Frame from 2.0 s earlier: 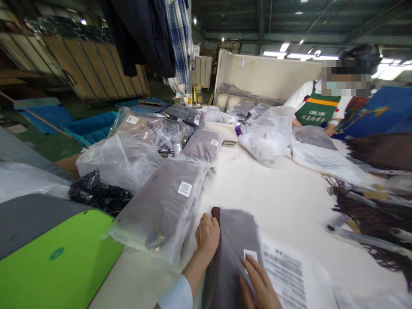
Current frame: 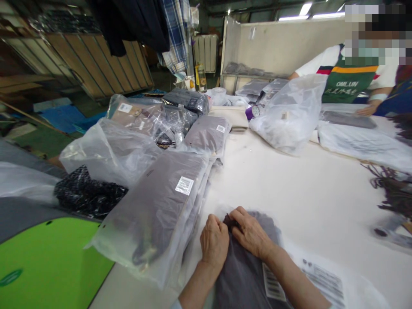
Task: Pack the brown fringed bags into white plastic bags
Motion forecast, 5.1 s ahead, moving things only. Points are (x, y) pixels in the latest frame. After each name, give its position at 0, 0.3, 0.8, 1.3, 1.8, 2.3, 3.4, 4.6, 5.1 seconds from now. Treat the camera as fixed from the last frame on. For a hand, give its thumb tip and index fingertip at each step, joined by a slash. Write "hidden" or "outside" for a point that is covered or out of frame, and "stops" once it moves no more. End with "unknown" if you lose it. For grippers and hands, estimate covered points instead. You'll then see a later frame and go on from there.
left hand: (217, 224)/(221, 224) (217, 225)/(221, 216) (221, 215)/(224, 215) (229, 215)/(231, 216) (228, 216)/(231, 218) (225, 220)/(225, 216) (225, 225)/(227, 209) (234, 214)/(241, 214) (226, 219)/(228, 207)
right hand: (237, 228)/(230, 225) (240, 233)/(235, 230) (242, 235)/(237, 232) (240, 230)/(236, 229) (242, 213)/(241, 213) (250, 232)/(244, 234) stops

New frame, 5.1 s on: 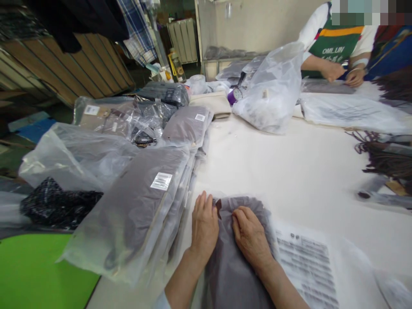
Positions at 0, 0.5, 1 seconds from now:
left hand: (211, 208)/(212, 196) (206, 209)/(206, 203) (217, 211)/(213, 208)

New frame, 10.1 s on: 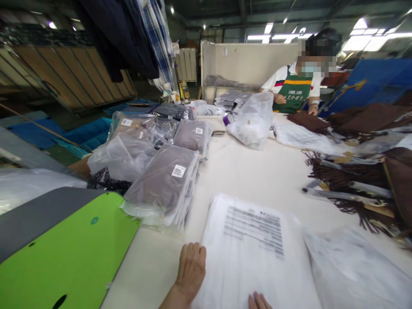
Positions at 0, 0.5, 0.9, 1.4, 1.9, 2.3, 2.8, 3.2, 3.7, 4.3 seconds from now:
white plastic bag with printed text: (252, 260) (247, 261) (252, 265) (251, 265) (251, 267) (248, 266) (249, 268) (248, 268) (253, 272) (256, 277)
left hand: (195, 253)/(202, 256) (222, 272)/(228, 277) (232, 288)/(239, 295) (238, 285)/(243, 267) (226, 240)/(229, 242) (226, 239)/(228, 242) (229, 239)/(231, 240) (227, 239)/(229, 241) (229, 237)/(228, 242) (218, 249)/(218, 230)

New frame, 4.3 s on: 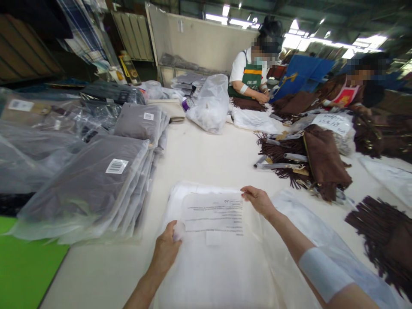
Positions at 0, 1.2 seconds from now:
white plastic bag with printed text: (214, 253) (209, 245)
left hand: (177, 240)/(177, 222) (179, 253)/(179, 235)
right hand: (241, 192)/(240, 192) (222, 256)/(225, 237)

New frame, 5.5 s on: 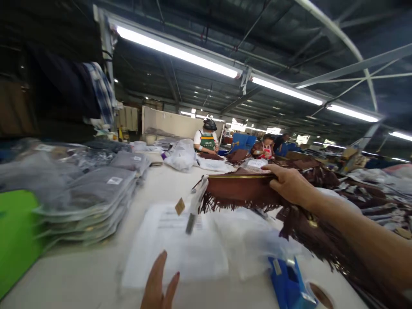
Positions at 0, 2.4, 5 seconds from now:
brown fringed bag with tag: (243, 191) outside outside

